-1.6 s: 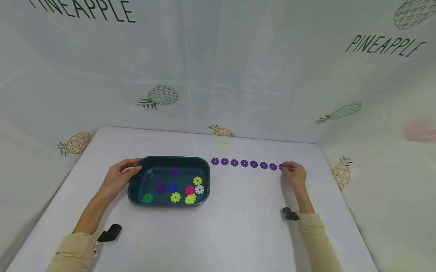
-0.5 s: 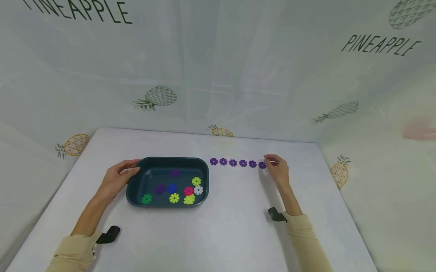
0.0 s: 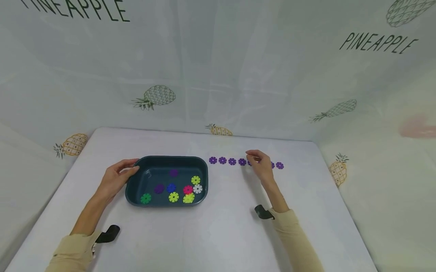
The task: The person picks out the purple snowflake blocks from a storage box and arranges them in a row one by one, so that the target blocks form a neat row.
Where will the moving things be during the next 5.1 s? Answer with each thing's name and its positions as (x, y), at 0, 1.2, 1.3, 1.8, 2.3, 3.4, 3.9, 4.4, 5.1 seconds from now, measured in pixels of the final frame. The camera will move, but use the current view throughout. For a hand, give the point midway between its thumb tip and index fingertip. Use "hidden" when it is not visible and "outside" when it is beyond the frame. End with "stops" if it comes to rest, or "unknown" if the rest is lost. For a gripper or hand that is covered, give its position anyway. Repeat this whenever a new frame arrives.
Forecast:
purple snowflake block: (174, 173) (174, 173) (174, 173) (174, 173) (174, 173) (174, 172) (174, 173) (177, 172) (190, 163)
right hand: (249, 156) (201, 158) (199, 158) (183, 163) (172, 169) (169, 176) (170, 177) (172, 175) (186, 166)

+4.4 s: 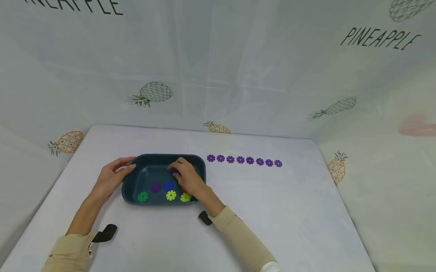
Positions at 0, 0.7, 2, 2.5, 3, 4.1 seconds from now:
purple snowflake block: (174, 171) (188, 162) (232, 157) (248, 157) (264, 159) (287, 164)
right hand: (169, 173) (184, 165) (234, 156) (251, 157) (267, 160) (294, 163)

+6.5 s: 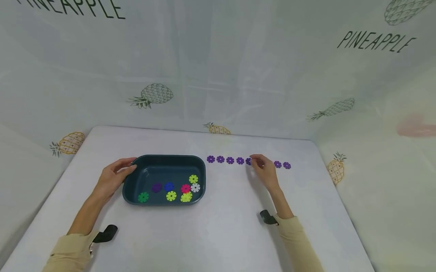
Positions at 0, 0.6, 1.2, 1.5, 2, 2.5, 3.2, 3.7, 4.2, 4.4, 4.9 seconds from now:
purple snowflake block: (157, 187) (157, 187) (157, 187) (157, 187) (157, 187) (157, 187) (157, 190) (158, 191) (159, 187) (160, 183) (169, 166)
right hand: (254, 160) (229, 158) (195, 162) (180, 168) (161, 177) (155, 182) (154, 194) (155, 196) (156, 191) (156, 185) (169, 167)

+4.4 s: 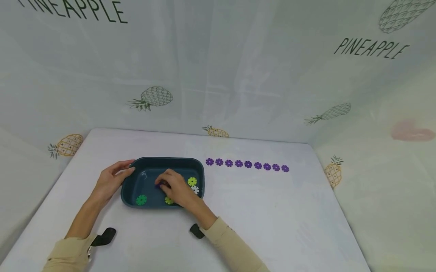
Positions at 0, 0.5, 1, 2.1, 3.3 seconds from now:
purple snowflake block: (159, 185) (168, 168) (190, 162) (230, 157) (270, 162)
right hand: (155, 187) (168, 169) (191, 162) (233, 157) (275, 163)

